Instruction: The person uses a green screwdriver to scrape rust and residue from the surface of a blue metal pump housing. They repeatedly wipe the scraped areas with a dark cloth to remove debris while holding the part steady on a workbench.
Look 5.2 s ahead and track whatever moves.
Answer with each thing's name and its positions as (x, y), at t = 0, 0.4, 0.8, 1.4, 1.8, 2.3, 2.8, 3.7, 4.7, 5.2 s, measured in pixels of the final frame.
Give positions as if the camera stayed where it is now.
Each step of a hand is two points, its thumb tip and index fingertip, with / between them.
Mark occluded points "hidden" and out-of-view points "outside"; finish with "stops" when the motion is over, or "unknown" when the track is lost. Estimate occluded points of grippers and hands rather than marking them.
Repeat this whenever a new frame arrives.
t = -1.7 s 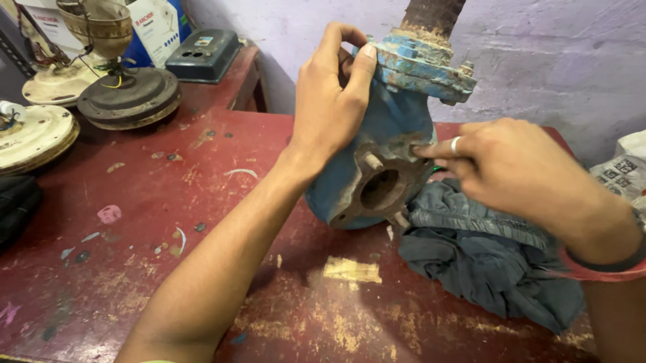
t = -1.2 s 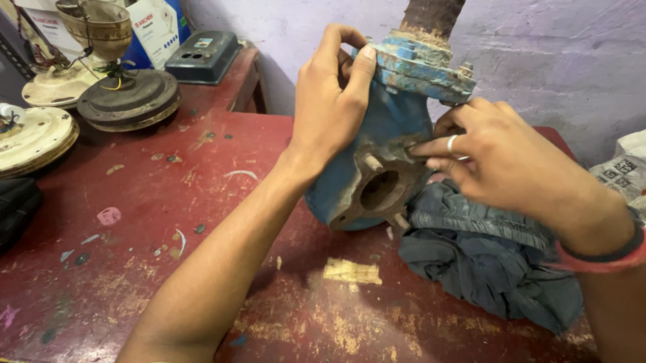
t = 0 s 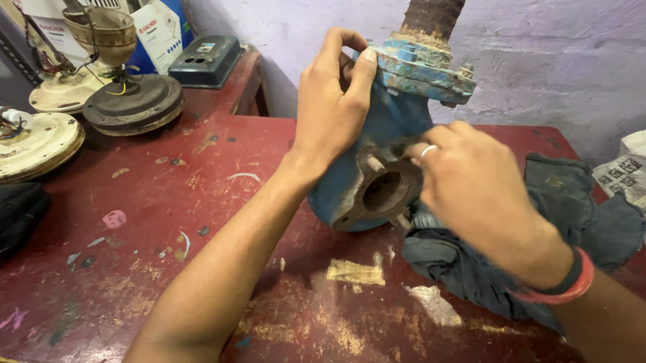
dark sandpaper strip: (403, 149) (400, 149) (403, 150) (417, 136) (395, 151) (391, 152) (388, 152) (402, 149) (403, 149) (395, 148)
right hand: (427, 166)/(411, 154) (416, 163)/(409, 154) (426, 164)/(408, 149) (451, 138)/(438, 139) (413, 164)/(405, 154) (414, 163)/(400, 152) (411, 163)/(397, 153) (421, 174)/(414, 155) (428, 174)/(418, 151) (423, 154)/(409, 147)

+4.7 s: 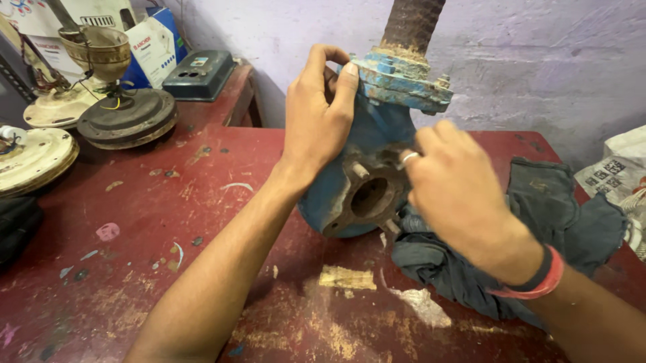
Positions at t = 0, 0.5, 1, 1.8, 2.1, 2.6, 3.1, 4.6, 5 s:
dark sandpaper strip: (390, 157) (382, 157) (369, 158) (390, 159) (376, 159) (385, 157) (380, 161) (393, 155) (404, 149)
right hand: (414, 181)/(404, 159) (408, 162)/(394, 155) (392, 194)/(375, 166) (408, 174)/(397, 161) (389, 167)/(383, 160) (406, 177)/(397, 164) (395, 174)/(387, 160) (421, 174)/(407, 159) (429, 161)/(412, 149)

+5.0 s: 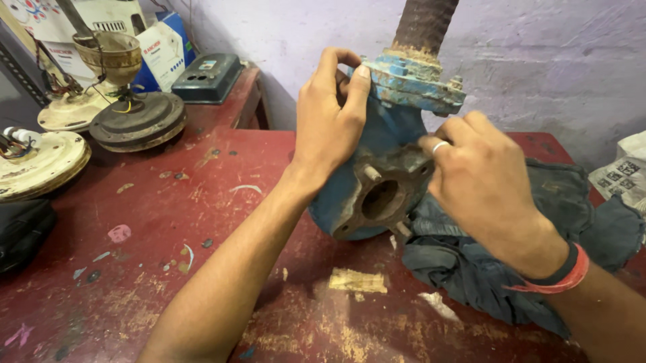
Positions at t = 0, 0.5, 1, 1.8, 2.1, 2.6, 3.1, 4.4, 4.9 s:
dark sandpaper strip: (414, 151) (421, 151) (408, 157) (402, 158) (385, 161) (422, 145) (398, 158) (380, 152) (386, 153)
right hand: (439, 163)/(422, 151) (441, 164)/(425, 151) (434, 169)/(416, 159) (429, 175)/(407, 159) (406, 169)/(391, 160) (441, 152)/(427, 144) (432, 179)/(407, 163) (400, 161)/(395, 153) (394, 207)/(383, 161)

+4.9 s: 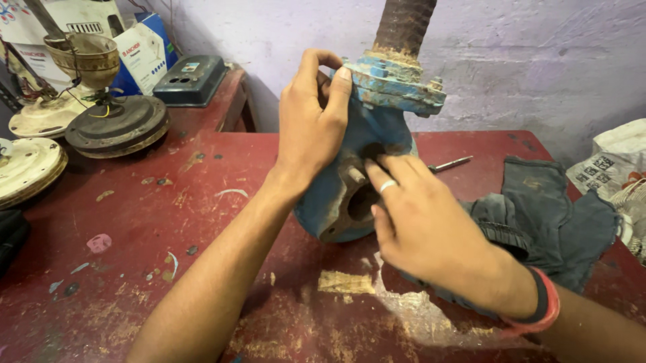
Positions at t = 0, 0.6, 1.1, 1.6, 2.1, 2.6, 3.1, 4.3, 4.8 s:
dark sandpaper strip: (371, 152) (366, 159) (369, 159) (373, 158) (376, 155) (378, 156) (375, 156) (376, 156) (428, 131)
right hand: (380, 207)/(368, 161) (396, 166)/(377, 159) (399, 168)/(380, 160) (413, 170)/(392, 162) (412, 164)/(396, 157) (413, 169)/(393, 160) (408, 168)/(387, 161) (403, 167)/(389, 159) (449, 142)/(438, 128)

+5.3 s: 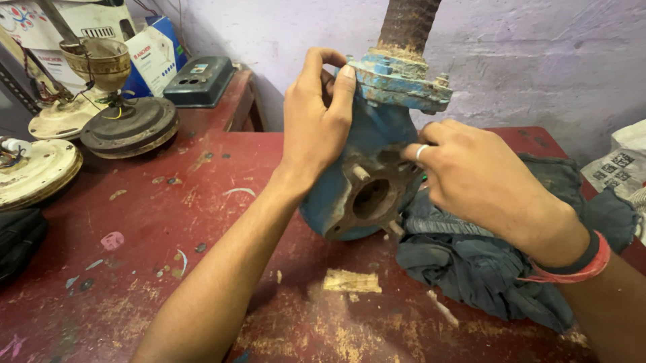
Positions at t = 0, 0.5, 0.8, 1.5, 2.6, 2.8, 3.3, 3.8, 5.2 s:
dark sandpaper strip: (391, 157) (392, 158) (390, 163) (391, 169) (396, 157) (398, 156) (393, 210) (359, 279) (359, 279)
dark grey cloth: (489, 253) (489, 253) (489, 253) (489, 253) (489, 253) (489, 253) (489, 253) (484, 256) (502, 262)
right hand: (429, 167)/(406, 154) (443, 158)/(414, 153) (419, 167)/(403, 157) (440, 172)/(413, 165) (428, 180)/(403, 166) (426, 177)/(406, 162) (432, 203)/(402, 204) (447, 237)/(448, 210) (401, 182)/(381, 148)

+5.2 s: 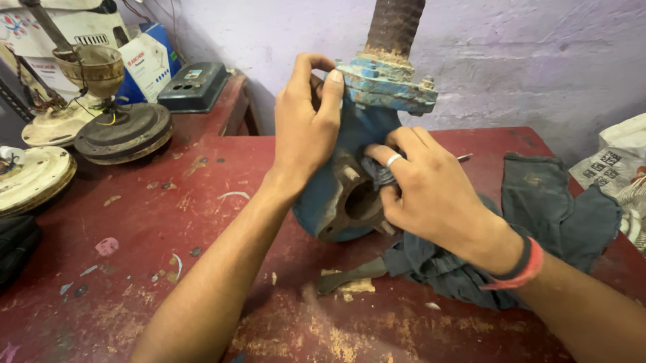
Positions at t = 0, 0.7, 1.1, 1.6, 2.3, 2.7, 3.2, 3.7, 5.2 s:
dark grey cloth: (479, 257) (471, 260) (471, 262) (468, 259) (471, 247) (475, 240) (472, 260) (472, 254) (476, 261)
right hand: (392, 183)/(371, 150) (404, 181)/(393, 161) (403, 179)/(398, 167) (399, 186)/(383, 149) (411, 202)/(376, 188) (421, 183)/(388, 173) (408, 180)/(382, 144) (400, 228)/(374, 209) (416, 168)/(386, 145)

